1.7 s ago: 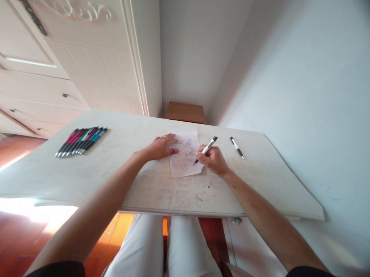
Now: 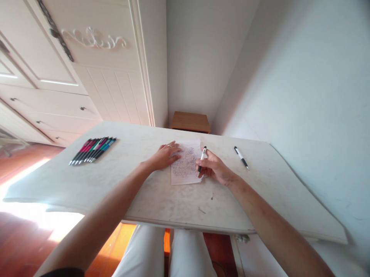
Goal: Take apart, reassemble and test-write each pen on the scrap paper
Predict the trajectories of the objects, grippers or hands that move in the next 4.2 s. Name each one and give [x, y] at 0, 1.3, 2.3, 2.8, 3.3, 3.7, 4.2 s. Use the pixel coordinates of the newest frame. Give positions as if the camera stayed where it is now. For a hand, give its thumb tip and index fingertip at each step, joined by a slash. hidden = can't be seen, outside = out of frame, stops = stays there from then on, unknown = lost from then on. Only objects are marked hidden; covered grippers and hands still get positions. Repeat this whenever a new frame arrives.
white pen with black grip: [202, 159] [200, 161] [213, 147] [232, 154] [232, 156] [229, 156] [229, 156]
white pen with black grip: [242, 158] [242, 158] [242, 158] [242, 158] [242, 158] [242, 158] [240, 150]
right hand: [196, 162]/[198, 154] [197, 162]/[200, 142] [209, 148]/[207, 150] [229, 155]/[232, 152] [230, 153]/[232, 156] [233, 153]/[233, 155] [233, 151]/[235, 155]

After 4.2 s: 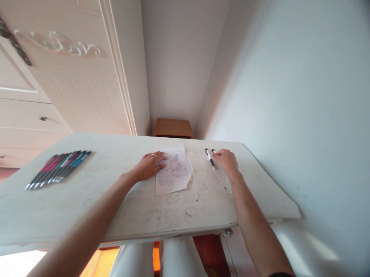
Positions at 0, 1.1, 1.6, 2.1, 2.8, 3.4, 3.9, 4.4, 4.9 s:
right hand: [213, 154]/[215, 157] [222, 157]/[219, 157] [216, 155]/[213, 156] [214, 154]/[212, 157] [213, 157]/[211, 157] [215, 152]/[217, 155] [190, 162]/[189, 165] stops

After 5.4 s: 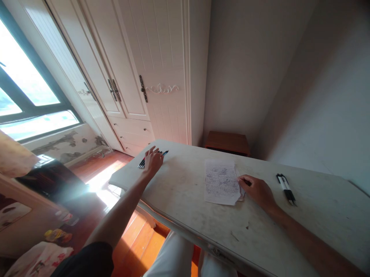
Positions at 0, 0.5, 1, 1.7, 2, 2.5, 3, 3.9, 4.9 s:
blue pen barrel: [164, 153] [209, 152] [219, 161] [216, 160] [217, 161] [221, 163] [222, 163] [223, 162] [225, 161]
black pen grip section: hidden [208, 163] [229, 168] [227, 161] [230, 164] [233, 164] [234, 165] [236, 163] [238, 163]
left hand: [162, 156]/[164, 158] [211, 151]/[209, 154] [221, 160]/[216, 156] [218, 164]/[214, 158] [219, 164]/[216, 159] [222, 166]/[219, 162] [222, 166]/[220, 162] [222, 167]/[217, 154] [217, 160]/[214, 165]
right hand: [238, 179]/[237, 181] [238, 179]/[236, 181] [241, 175]/[237, 175] [236, 159]/[234, 170] [240, 158]/[237, 168] [241, 161]/[239, 172] [241, 162]/[241, 173] [244, 160]/[244, 171] [246, 160]/[245, 170]

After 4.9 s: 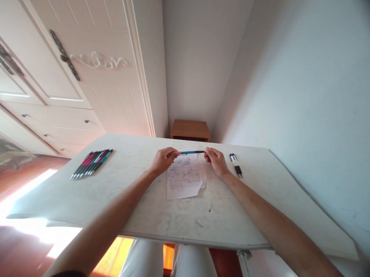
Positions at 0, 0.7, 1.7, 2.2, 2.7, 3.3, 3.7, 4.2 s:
left hand: [180, 152]/[178, 157] [180, 152]/[178, 157] [181, 154]/[180, 152] [178, 150]/[176, 158] [175, 147]/[177, 156] [175, 149]/[174, 158] [179, 153]/[176, 146] [174, 148]/[173, 155]

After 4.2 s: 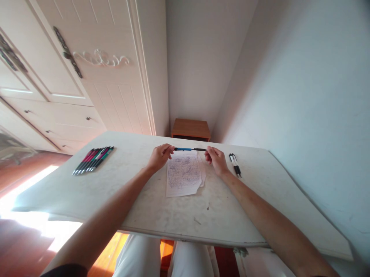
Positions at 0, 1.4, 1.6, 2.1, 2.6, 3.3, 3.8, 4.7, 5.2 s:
blue pen barrel: [183, 149] [166, 149] [165, 148] [162, 144] [159, 150] [157, 152] stops
black pen grip section: [200, 149] [199, 155] [199, 155] [199, 155] [198, 155] [196, 154] [190, 158] [189, 160] [190, 161]
left hand: [174, 147]/[173, 153] [163, 143]/[166, 143] [162, 143]/[165, 142] [158, 142]/[158, 142] [151, 149]/[154, 150] [177, 153]/[175, 146] [189, 161]/[187, 160] [187, 162]/[181, 168] [187, 162]/[179, 170]
right hand: [208, 146]/[206, 155] [205, 151]/[206, 160] [205, 151]/[206, 160] [205, 150]/[206, 160] [204, 151]/[206, 160] [203, 150]/[203, 160] [199, 153]/[199, 164] [196, 157]/[196, 167] [196, 159]/[196, 168]

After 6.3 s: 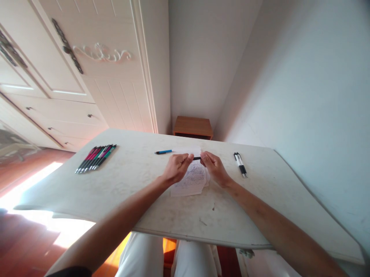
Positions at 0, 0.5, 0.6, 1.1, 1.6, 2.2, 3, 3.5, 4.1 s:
black pen grip section: [197, 158] [195, 156] [194, 157] [195, 156] [195, 157] [186, 154] [179, 152] stops
left hand: [193, 155]/[184, 167] [191, 154]/[183, 165] [191, 155]/[183, 165] [192, 155]/[183, 165] [192, 155]/[183, 165] [184, 153]/[184, 156] [176, 152]/[181, 149] [176, 151]/[179, 149] [180, 156]/[181, 156]
right hand: [202, 154]/[205, 165] [200, 163]/[199, 150] [202, 155]/[198, 157] [198, 161]/[198, 154] [200, 155]/[199, 161] [209, 152]/[204, 152] [210, 156]/[204, 155] [211, 156]/[204, 154] [205, 157]/[199, 156]

